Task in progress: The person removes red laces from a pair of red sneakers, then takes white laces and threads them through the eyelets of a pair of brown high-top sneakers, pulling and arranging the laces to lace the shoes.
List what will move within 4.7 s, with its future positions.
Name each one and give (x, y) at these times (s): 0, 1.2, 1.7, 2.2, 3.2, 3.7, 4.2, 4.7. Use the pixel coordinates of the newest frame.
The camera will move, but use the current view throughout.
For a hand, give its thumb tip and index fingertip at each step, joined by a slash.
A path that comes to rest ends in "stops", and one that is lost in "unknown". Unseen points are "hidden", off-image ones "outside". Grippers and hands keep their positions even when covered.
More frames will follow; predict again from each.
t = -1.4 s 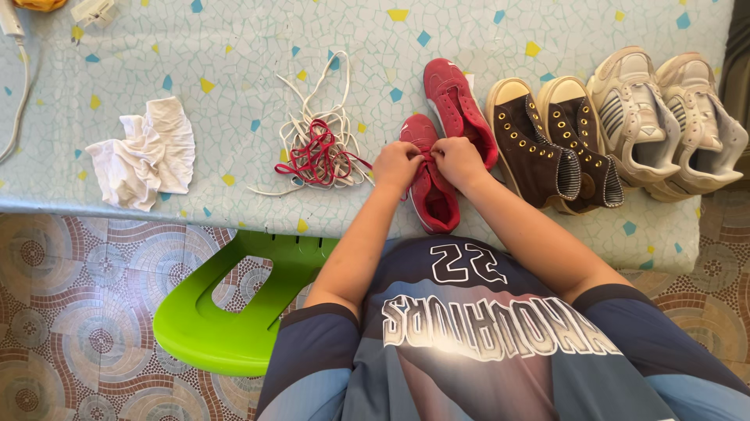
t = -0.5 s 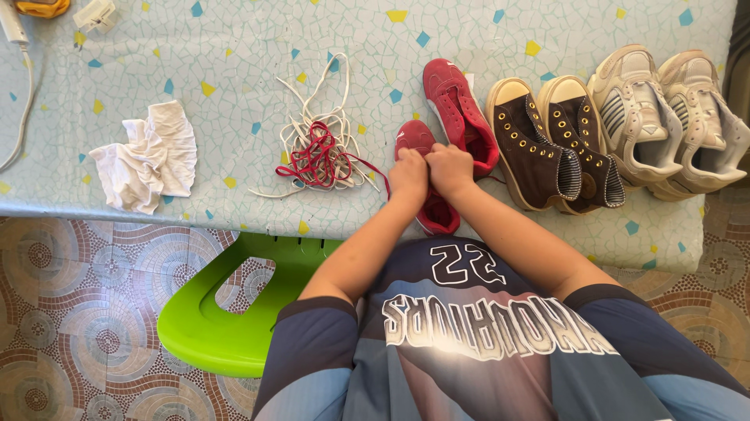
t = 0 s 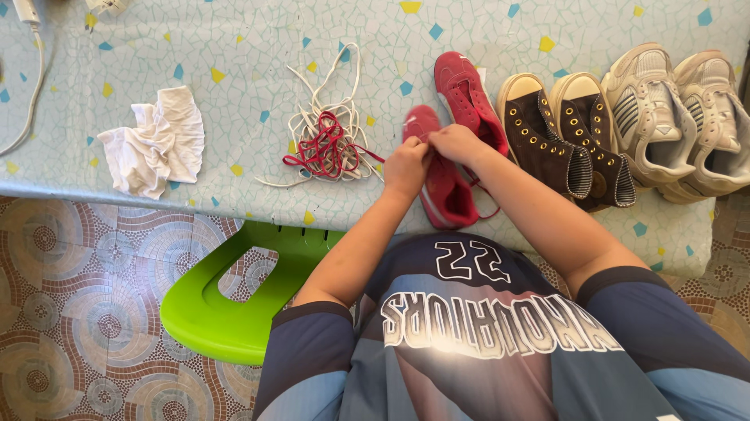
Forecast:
red shoelace: (432, 153) (464, 166) (439, 165) (433, 166) (433, 160) (425, 163) (422, 164) (410, 172)
left hand: (431, 153)/(427, 155) (439, 163)/(431, 155) (436, 155)/(432, 171) (414, 167)/(430, 168) (415, 170)/(418, 166) (391, 159)/(397, 170) (369, 154)/(381, 168) (363, 167)/(361, 186)
right hand: (432, 138)/(434, 149) (458, 147)/(483, 160) (442, 184)/(456, 162) (458, 172)/(463, 162) (454, 173)/(465, 161) (457, 172)/(467, 161) stops

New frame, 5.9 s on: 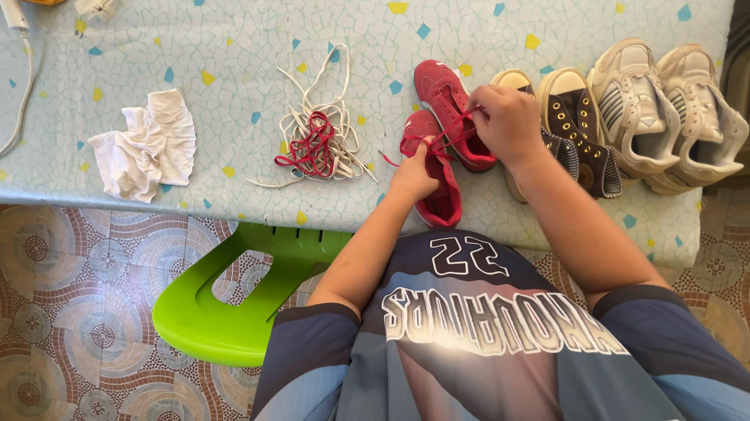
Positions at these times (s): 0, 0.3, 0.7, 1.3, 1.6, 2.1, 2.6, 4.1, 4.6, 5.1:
red shoelace: (439, 139) (453, 133) (462, 131) (460, 137) (467, 134) (476, 129) (458, 130) (449, 142) (437, 132) (454, 113)
left hand: (433, 182)/(430, 134) (435, 186)/(433, 135) (435, 184)/(434, 133) (438, 183)/(431, 134) (433, 156)/(409, 131) (448, 141)/(440, 95) (428, 171)/(410, 131) (433, 131)/(428, 136) (434, 137)/(422, 115) (445, 171)/(432, 119)
right hand: (473, 107)/(477, 107) (490, 92)/(497, 105) (494, 87)/(510, 131) (507, 134)/(512, 139) (492, 135)/(515, 86) (423, 150)/(431, 133) (423, 144)/(418, 151) (447, 143)/(441, 113) (428, 132)/(424, 132) (508, 82)/(496, 111)

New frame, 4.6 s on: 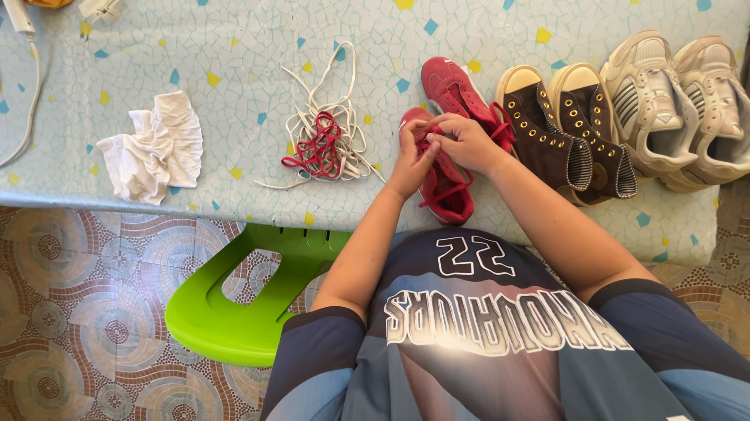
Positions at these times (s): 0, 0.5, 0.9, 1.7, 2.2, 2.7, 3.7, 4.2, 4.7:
red sneaker: (437, 168) (441, 165) (438, 167) (447, 172) (450, 172) (448, 169) (456, 171) (450, 173) (450, 173)
red shoelace: (442, 138) (460, 127) (444, 140) (441, 149) (476, 141) (483, 126) (484, 112) (471, 99) (464, 110)
left hand: (439, 143)/(427, 120) (450, 175)/(437, 123) (436, 159)/(440, 142) (453, 178)/(429, 123) (445, 161)/(453, 144) (439, 180)/(430, 167) (459, 176)/(443, 119) (449, 184)/(441, 132) (440, 158)/(441, 151)
right hand: (433, 138)/(429, 138) (516, 96)/(505, 125) (441, 142)/(429, 116) (433, 134)/(426, 145) (469, 123)/(473, 130) (510, 116)/(514, 112) (445, 101)/(454, 126) (493, 75)/(495, 114) (450, 103)/(453, 112)

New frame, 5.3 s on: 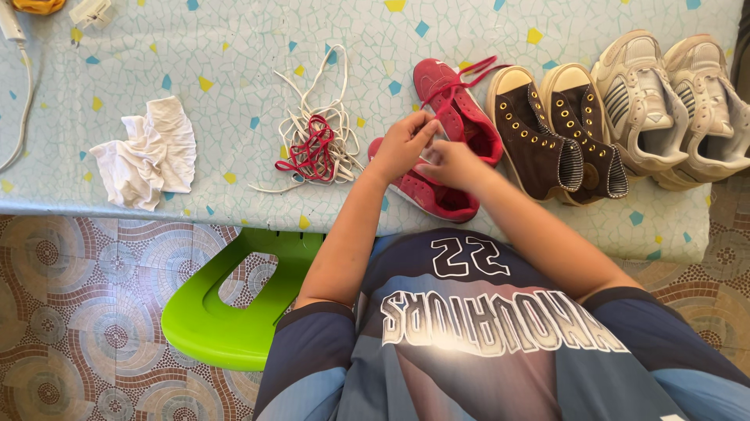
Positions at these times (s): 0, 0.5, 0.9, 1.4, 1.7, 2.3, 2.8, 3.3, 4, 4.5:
red shoelace: (455, 87) (433, 103) (429, 110) (456, 117) (460, 99) (444, 114) (431, 119) (427, 122) (435, 126) (429, 128)
left hand: (436, 124)/(438, 131) (412, 158)/(395, 125) (420, 176)/(391, 128) (417, 179)/(402, 132) (418, 176)/(417, 154) (446, 157)/(444, 151) (431, 181)/(404, 138) (432, 183)/(413, 148) (418, 158)/(420, 159) (380, 138)/(389, 154)
right hand: (420, 169)/(428, 158) (418, 145)/(423, 148) (411, 150)/(417, 148) (531, 58)/(526, 64) (543, 33)/(527, 34) (416, 165)/(416, 150) (413, 157)/(422, 156) (431, 126)/(429, 127) (428, 171)/(427, 151) (435, 157)/(438, 146)

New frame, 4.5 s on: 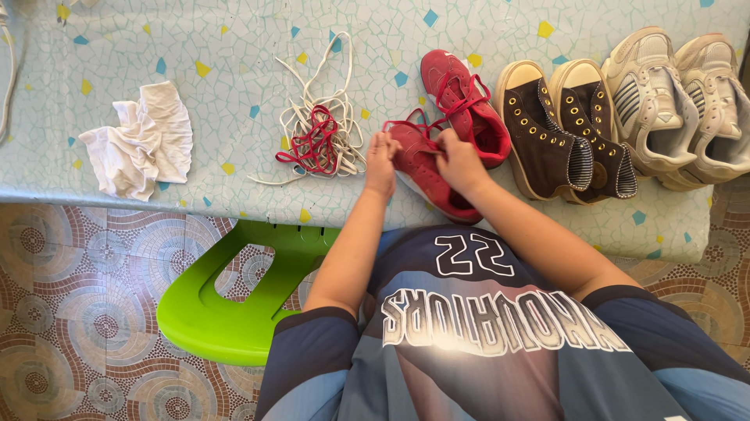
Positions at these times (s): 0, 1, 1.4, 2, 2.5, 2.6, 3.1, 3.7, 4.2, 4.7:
red sneaker: (435, 177) (434, 176) (445, 182) (445, 182) (459, 175) (452, 176) (457, 173) (476, 121) (440, 66) (420, 55)
red sneaker: (465, 108) (465, 108) (465, 108) (476, 97) (491, 103) (481, 111) (495, 124) (508, 87) (485, 34) (461, 34)
red shoelace: (431, 122) (464, 151) (364, 127) (356, 130) (364, 125) (364, 125) (364, 125) (364, 125) (390, 134) hidden
bundle of red and white laces: (319, 137) (319, 137) (319, 137) (319, 137) (319, 137) (319, 137) (319, 137) (319, 137) (372, 129) (374, 146)
left hand: (380, 131)/(390, 148) (413, 148)/(411, 175) (364, 147)/(366, 107) (398, 144)/(372, 112) (479, 192)/(470, 158) (466, 174)/(465, 161) (457, 180)/(453, 163) (410, 112)/(402, 105) (400, 164)/(382, 119) (366, 139)/(365, 128)
right hand: (437, 151)/(440, 140) (588, 87)/(568, 125) (387, 140)/(396, 160) (450, 118)/(457, 114) (486, 140)/(504, 128) (482, 144)/(498, 134) (481, 183)/(501, 154) (508, 132)/(515, 112) (452, 86)/(489, 50) (388, 109)/(365, 132)

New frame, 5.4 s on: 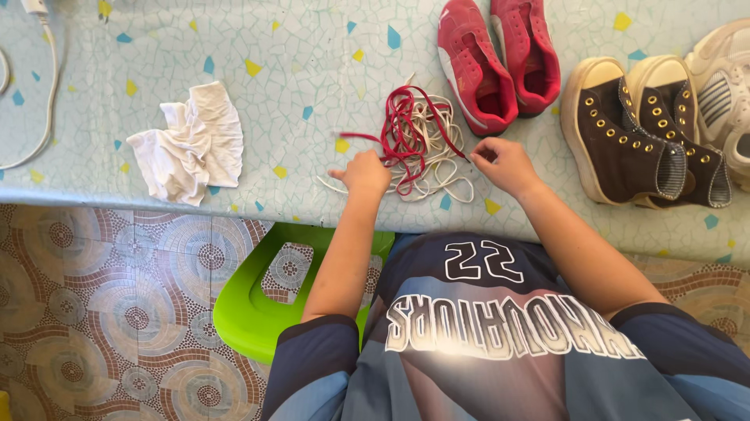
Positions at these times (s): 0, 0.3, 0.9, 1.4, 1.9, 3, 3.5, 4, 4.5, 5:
white shoelace: hidden hidden hidden hidden (442, 129) (495, 124) (478, 123) (553, 114) (497, 125) (677, 99)
left hand: (381, 169)/(379, 160) (422, 159)/(419, 142) (415, 151)/(409, 136) (424, 154)/(412, 151) (443, 143)/(440, 135) (384, 104)/(391, 120) (442, 118)/(435, 131) (382, 116)/(373, 130) (472, 133)/(470, 136) (471, 90)/(456, 117)
right hand: (473, 157)/(475, 153) (469, 174)/(473, 169) (460, 154)/(463, 151) (444, 151)/(447, 149) (449, 157)/(455, 109) (555, 75)/(538, 95) (509, 108)/(495, 120) outside/(715, 103) (489, 159)/(490, 129) outside

